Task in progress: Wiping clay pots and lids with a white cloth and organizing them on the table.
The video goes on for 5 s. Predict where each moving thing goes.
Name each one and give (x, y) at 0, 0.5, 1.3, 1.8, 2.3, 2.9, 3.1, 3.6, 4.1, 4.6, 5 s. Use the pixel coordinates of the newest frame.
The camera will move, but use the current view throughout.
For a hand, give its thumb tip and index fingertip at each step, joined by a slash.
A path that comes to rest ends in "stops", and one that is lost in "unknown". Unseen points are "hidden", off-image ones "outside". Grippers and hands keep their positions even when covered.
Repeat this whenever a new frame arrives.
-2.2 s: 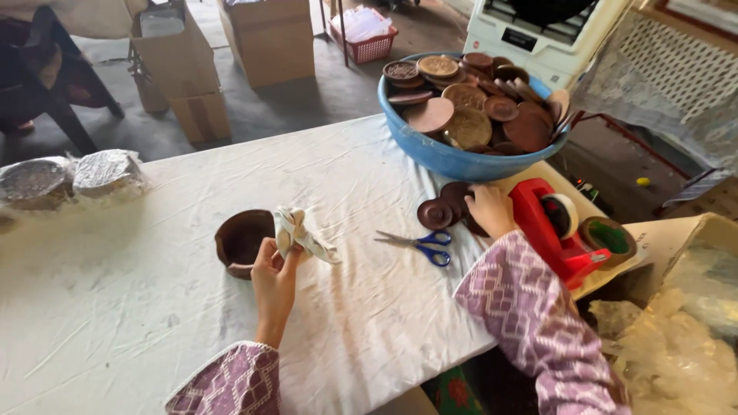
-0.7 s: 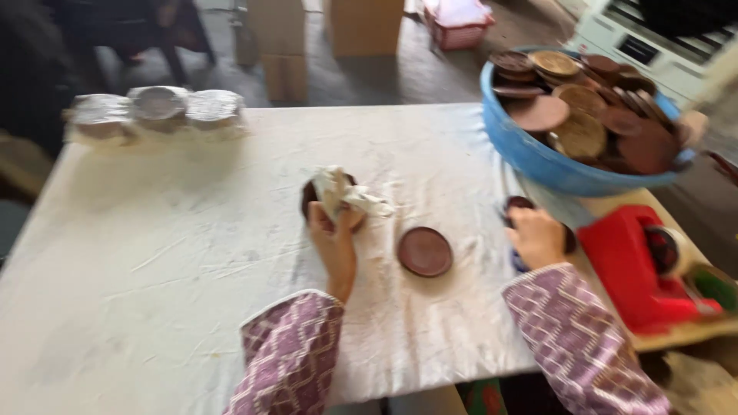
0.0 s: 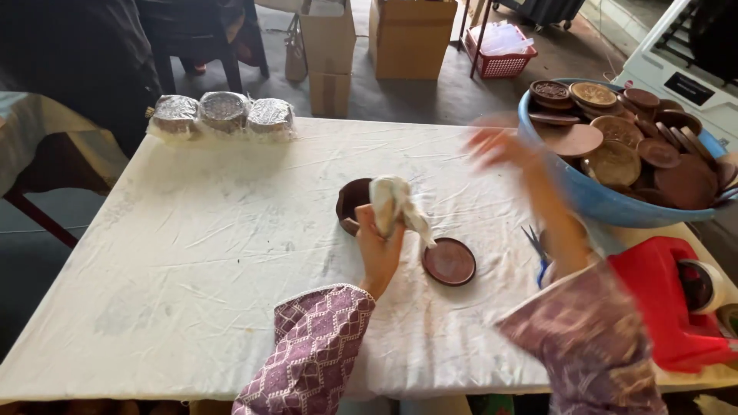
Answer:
white cloth: (395, 204) (461, 218) (442, 220) (427, 254) (429, 259) (427, 251) (434, 250) (428, 251) (436, 257) (479, 224) (423, 234)
plain reddish-brown clay lid: (449, 262) (454, 258) (430, 248) (425, 249) (424, 251) (424, 247) (423, 248) (425, 251) (424, 249) (426, 239) (415, 241)
left hand: (401, 216)/(387, 213) (462, 289)/(440, 227) (442, 273)/(414, 225) (440, 275)/(408, 227) (440, 277)/(410, 228) (440, 275)/(411, 225) (437, 275)/(412, 224) (439, 281)/(415, 227) (441, 279)/(411, 226) (442, 259)/(408, 222) (391, 226)/(431, 229)
right hand: (461, 179)/(465, 160) (471, 220)/(466, 205) (453, 231)/(447, 217) (432, 259)/(421, 242) (429, 264)/(422, 255) (432, 260)/(423, 253) (439, 257)/(434, 254) (432, 254)/(427, 249) (434, 258)/(429, 255) (478, 220)/(469, 210) (435, 239)/(414, 224)

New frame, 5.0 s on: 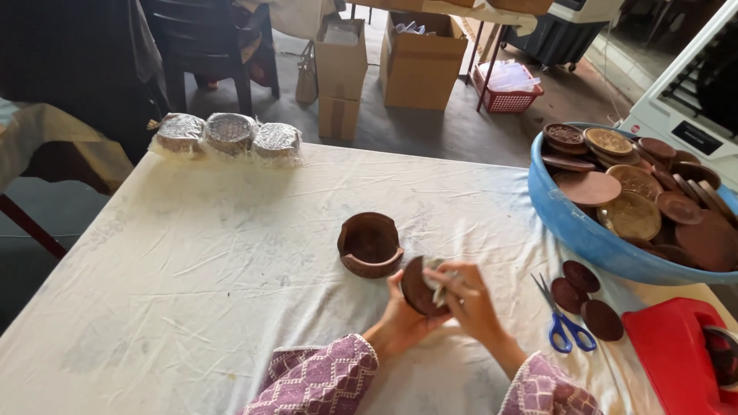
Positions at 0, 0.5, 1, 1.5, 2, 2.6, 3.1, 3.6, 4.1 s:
white cloth: (438, 281) (421, 287) (428, 279) (422, 290) (418, 284) (499, 265) (468, 282) (465, 282) (456, 264)
plain reddish-brown clay lid: (426, 286) (427, 282) (424, 285) (423, 281) (418, 280) (440, 261) (376, 234) stops
left hand: (401, 267)/(444, 274) (395, 270)/(444, 278) (396, 265)/(440, 273) (392, 267)/(438, 278) (394, 263)/(438, 274) (435, 275)/(445, 254) (398, 258)/(367, 211) (397, 258)/(363, 208) (352, 228)/(336, 221)
right hand: (450, 287)/(429, 271) (435, 298)/(418, 290) (437, 280)/(423, 266) (425, 301)/(420, 293) (425, 291)/(415, 278) (505, 264)/(496, 254) (473, 277)/(463, 270) (468, 278)/(459, 273) (436, 237)/(431, 250)

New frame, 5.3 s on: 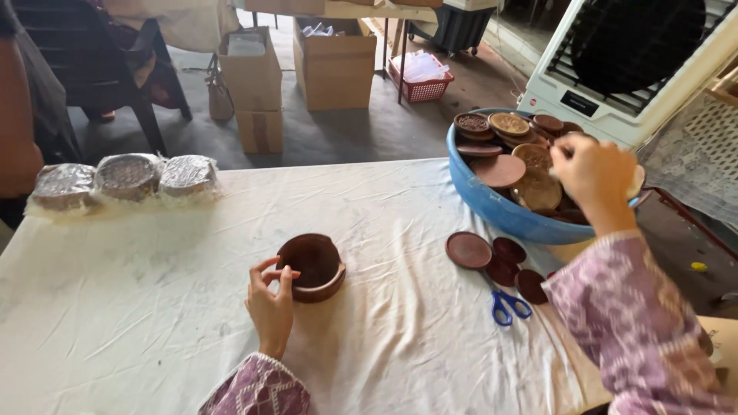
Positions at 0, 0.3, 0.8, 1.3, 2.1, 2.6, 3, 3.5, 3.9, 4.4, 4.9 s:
white cloth: (512, 152) (538, 125) (513, 125) (470, 262) (539, 203) (572, 175) (541, 155) (508, 133) (533, 136) (535, 239) (569, 173)
plain reddish-brown clay lid: (469, 250) (469, 250) (469, 250) (469, 250) (469, 241) (567, 141) (564, 143) stops
dark carved clay lid: (472, 121) (472, 121) (463, 123) (397, 261) (402, 282) stops
small reddish carved clay lid: hidden hidden hidden (475, 127) (475, 127) (475, 127) (475, 127) (468, 122) (472, 122) (442, 269) (442, 269)
left hand: (287, 268)/(276, 259) (292, 268)/(280, 258) (291, 269)/(281, 262) (292, 269)/(282, 261) (290, 270)/(280, 261) (296, 267)/(287, 259) (300, 266)/(290, 257) stops
right hand: (554, 148)/(561, 146) (481, 136)/(487, 122) (462, 129)/(471, 128) (414, 277)/(413, 269) (461, 274)/(477, 218) (545, 157)/(582, 138) (516, 126)/(515, 124) (465, 133)/(465, 130) (469, 116)/(475, 111) (478, 246)/(476, 242) (515, 181)/(516, 179)

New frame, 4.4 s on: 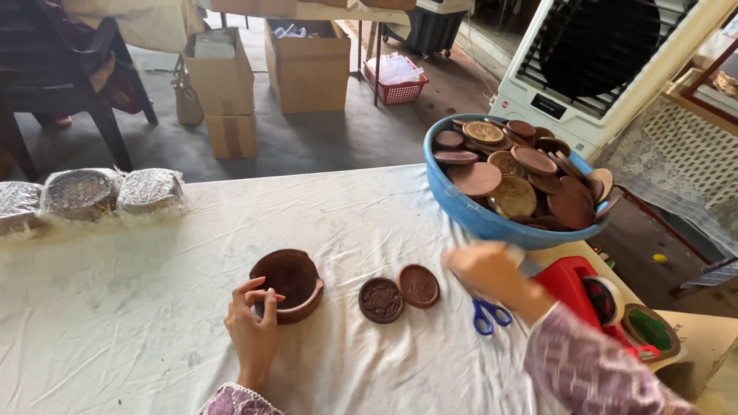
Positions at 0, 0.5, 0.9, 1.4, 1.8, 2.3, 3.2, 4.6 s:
white cloth: (513, 255) (544, 186) (499, 261) (526, 261) hidden hidden hidden hidden
wide reddish patterned clay lid: (474, 178) (477, 176) (449, 241) (401, 298) stops
small dark brown clay lid: (511, 295) (511, 295) (511, 295) (511, 295) (513, 288) (489, 267) (499, 272) (499, 272)
right hand: (457, 262)/(454, 258) (492, 194)/(493, 192) (480, 232)/(481, 231) (500, 241)/(505, 235) (501, 301)/(506, 278) (477, 280)/(484, 260) (542, 166)/(548, 157) (484, 168)/(509, 155)

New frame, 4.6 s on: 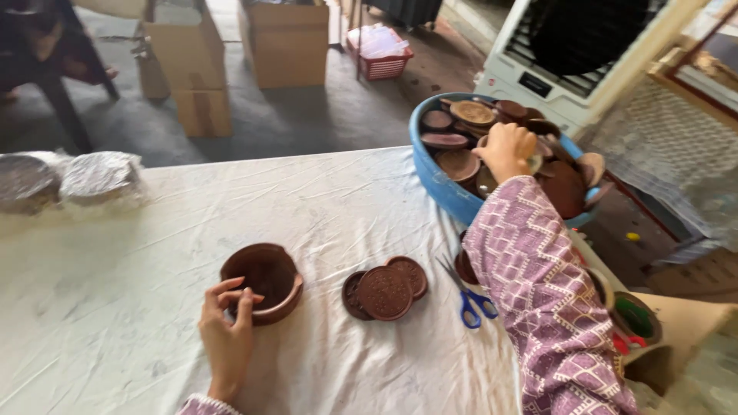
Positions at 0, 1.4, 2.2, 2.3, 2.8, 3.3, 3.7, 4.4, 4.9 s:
white cloth: hidden hidden (293, 343) (298, 343) (307, 336) (316, 315) (305, 355) (310, 317) (322, 325)
wide reddish patterned clay lid: (385, 292) (414, 292) (420, 269) stops
golden-brown clay lid: (489, 146) (311, 345) (306, 347) (313, 346) (296, 340) (296, 334) (299, 345) (307, 344) (297, 342)
left hand: (246, 290)/(239, 283) (275, 322)/(318, 298) (272, 323)/(317, 300) (283, 323)/(323, 304) (259, 322)/(303, 287) (259, 317)/(305, 285) (256, 329)/(307, 296) (272, 320)/(317, 292) (263, 321)/(309, 287)
right hand: (472, 155)/(498, 140) (370, 331)/(368, 312) (316, 361)/(285, 359) (328, 329)/(302, 312) (320, 341)/(302, 331) (322, 334)/(307, 321) (302, 375)/(278, 382) (326, 335)/(308, 319) (328, 349)/(311, 345)

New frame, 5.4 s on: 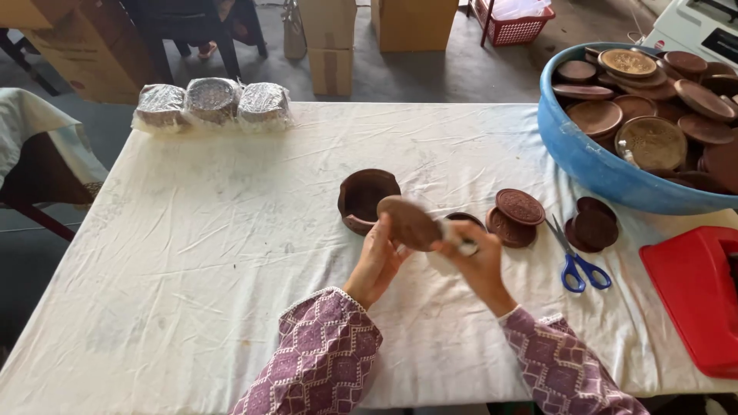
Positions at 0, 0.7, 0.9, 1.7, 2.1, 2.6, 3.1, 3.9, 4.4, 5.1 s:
white cloth: (450, 246) (406, 245) (411, 226) (416, 229) (412, 235) (430, 226) (415, 271) (386, 290) (381, 278) (405, 265)
golden-brown clay lid: (409, 222) (417, 228) (416, 243) (404, 229) (424, 236) (411, 235) (405, 249) (398, 245) (410, 246) (393, 248)
left hand: (384, 216)/(409, 210) (378, 217)/(415, 219) (393, 222)/(427, 218) (366, 215)/(413, 206) (396, 227)/(428, 221) (376, 217)/(420, 212) (374, 222)/(415, 222) (371, 215)/(414, 200) (386, 223)/(431, 210) (374, 219)/(416, 202)
right hand: (431, 251)/(435, 232) (418, 249)/(402, 229) (424, 240)/(420, 207) (422, 249)/(411, 223) (428, 243)/(417, 213) (437, 245)/(424, 220) (425, 280)/(414, 271) (400, 295)/(383, 281) (413, 263)/(394, 241) (412, 272)/(389, 258)

